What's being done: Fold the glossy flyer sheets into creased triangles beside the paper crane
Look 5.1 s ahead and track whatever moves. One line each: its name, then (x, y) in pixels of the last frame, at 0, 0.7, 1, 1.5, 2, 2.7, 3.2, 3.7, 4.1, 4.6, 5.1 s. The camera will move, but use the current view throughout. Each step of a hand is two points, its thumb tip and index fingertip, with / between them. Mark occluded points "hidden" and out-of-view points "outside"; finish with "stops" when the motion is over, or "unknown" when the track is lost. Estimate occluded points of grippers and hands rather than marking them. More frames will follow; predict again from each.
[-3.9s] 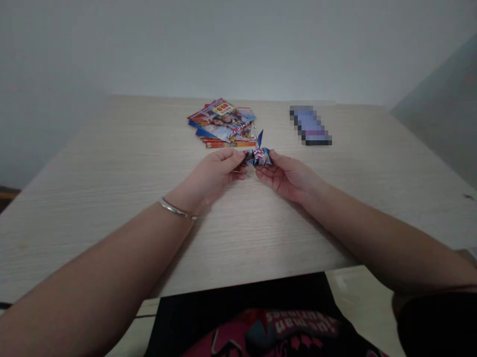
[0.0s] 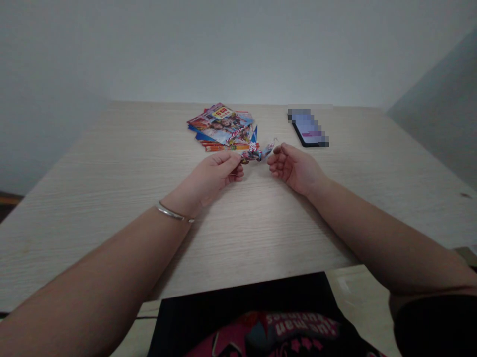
colorful paper crane: (255, 152) (260, 151) (281, 139) (281, 128) stops
glossy flyer sheet with white back: (223, 124) (223, 124) (223, 124) (223, 124) (223, 124) (225, 120) (224, 122) (238, 141) (249, 155) (252, 170) (253, 176)
left hand: (247, 154)/(241, 165) (252, 170)/(245, 182) (247, 165)/(249, 174) (245, 160)/(249, 165) (234, 155)/(236, 158) (212, 159)/(206, 150) (206, 158)/(203, 149) (224, 159)/(225, 139) (242, 173)/(246, 173) (239, 160)/(240, 160) (238, 172)/(237, 161)
right hand: (274, 147)/(276, 152) (265, 156)/(275, 156) (285, 146)/(291, 147) (285, 132)/(285, 133) (290, 127)/(292, 121) (222, 141)/(224, 130) (233, 134)/(234, 139) (247, 155)/(250, 155) (262, 181)/(257, 172) (272, 187)/(272, 192) (278, 194)/(277, 198)

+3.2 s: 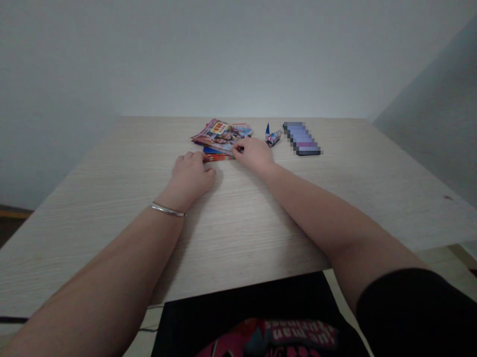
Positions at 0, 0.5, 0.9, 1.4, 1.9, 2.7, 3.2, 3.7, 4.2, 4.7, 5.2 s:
glossy flyer sheet with white back: (224, 137) (237, 153) (247, 165) (250, 178) (252, 184) (257, 186) (255, 178) (257, 174) (259, 182) (257, 178) (253, 180)
left hand: (209, 169)/(206, 161) (225, 170)/(226, 153) (240, 182)/(243, 182) (237, 171)/(238, 170) (237, 180)/(236, 171) (243, 187)/(250, 181) unknown
right hand: (232, 148)/(233, 152) (244, 166)/(247, 166) (257, 188)/(253, 181) (266, 193)/(266, 198) (270, 199)/(270, 203) (270, 189)/(275, 193) (270, 182)/(277, 186) (269, 173)/(275, 178) (271, 175)/(275, 176) (271, 182)/(278, 183) (270, 183)/(277, 183)

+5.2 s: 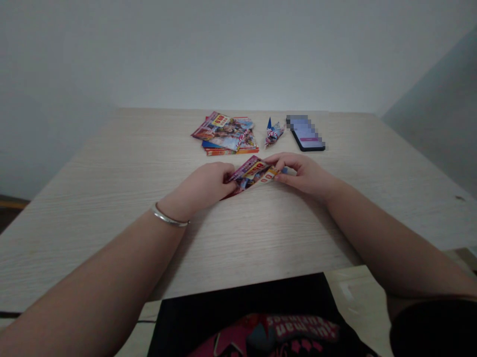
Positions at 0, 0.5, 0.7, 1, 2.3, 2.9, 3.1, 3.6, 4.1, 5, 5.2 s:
glossy flyer sheet with white back: (253, 176) (249, 180) (249, 183) (251, 179) (249, 179) (253, 183) (254, 183) (262, 177) (266, 172) (264, 179) (265, 178)
right hand: (271, 179)/(278, 179) (265, 180)/(271, 179) (264, 183)/(270, 184) (266, 178)/(268, 179) (253, 175)/(254, 171) (252, 166)/(258, 168) (253, 166)/(258, 169) (263, 157)/(270, 159) (269, 149)/(280, 154) (262, 159)/(272, 162) (260, 159)/(270, 162)

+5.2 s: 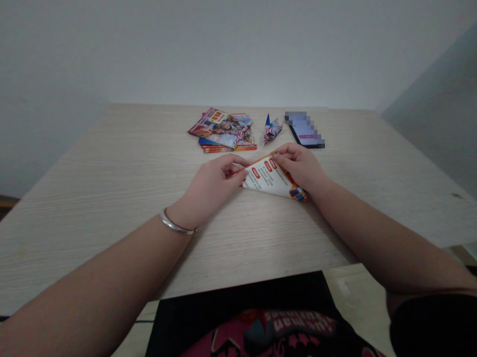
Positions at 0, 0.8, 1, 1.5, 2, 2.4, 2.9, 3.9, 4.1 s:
glossy flyer sheet with white back: (268, 177) (262, 185) (266, 183) (268, 177) (267, 178) (267, 177) (267, 178) (262, 172) (263, 173)
left hand: (248, 173)/(250, 169) (248, 178)/(252, 171) (252, 181)/(258, 174) (271, 217)/(272, 186) (270, 219)/(273, 190) (271, 220)/(274, 191) (273, 221)/(276, 192) (274, 214)/(271, 184) (274, 215)/(271, 185)
right hand: (263, 157)/(273, 160) (256, 166)/(262, 166) (260, 165)/(262, 167) (266, 162)/(268, 163) (266, 162)/(268, 163) (266, 161)/(268, 163) (266, 162)/(267, 163) (273, 183)/(276, 177) (276, 185)/(280, 179)

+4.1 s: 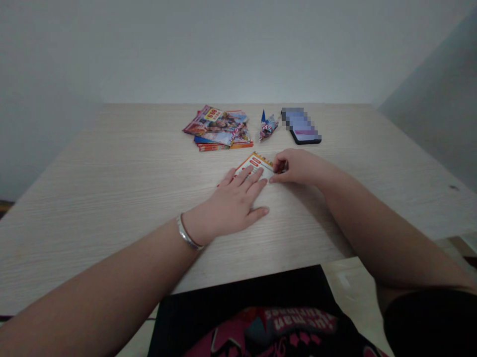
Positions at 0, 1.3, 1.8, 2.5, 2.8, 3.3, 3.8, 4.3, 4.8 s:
glossy flyer sheet with white back: (256, 170) (257, 169) (253, 172) (253, 173) (265, 178) (259, 165) (268, 168) (268, 164) (261, 166)
left hand: (267, 211)/(264, 182) (267, 209)/(267, 184) (225, 197)/(229, 191) (232, 182)/(231, 176) (237, 181)/(234, 181) (240, 183)/(241, 183) (242, 195)/(248, 183) (242, 193)/(242, 183) (242, 197)/(245, 180)
right hand: (269, 181)/(274, 176) (275, 182)/(278, 181) (278, 182)/(278, 181) (272, 177)/(274, 170) (263, 171)/(264, 152) (270, 172)/(266, 170) (273, 176)/(292, 183) (279, 162)/(289, 171) (262, 163)/(272, 165)

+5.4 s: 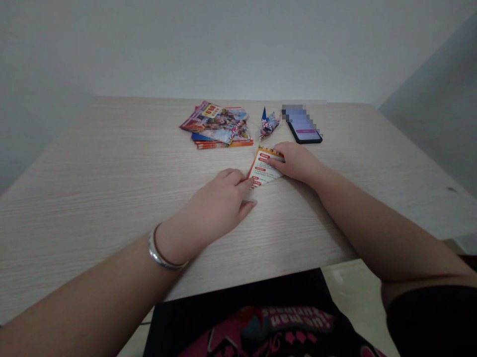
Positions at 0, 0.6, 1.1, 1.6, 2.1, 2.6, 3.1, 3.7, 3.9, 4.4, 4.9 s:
left hand: (252, 202)/(252, 187) (248, 206)/(251, 187) (248, 199)/(259, 186) (254, 204)/(263, 187) (252, 202)/(261, 187) (254, 203)/(257, 188) (244, 194)/(237, 196) (246, 193)/(258, 185) (250, 197)/(261, 184) (256, 199)/(262, 185) (257, 200)/(261, 186)
right hand: (265, 161)/(272, 163) (267, 161)/(273, 163) (270, 160)/(275, 161) (270, 160)/(274, 160) (268, 159)/(272, 159) (270, 159)/(274, 160) (273, 159)/(276, 161) (271, 160)/(274, 160) (270, 159)/(274, 160) (270, 158)/(274, 158) (272, 159)/(271, 149)

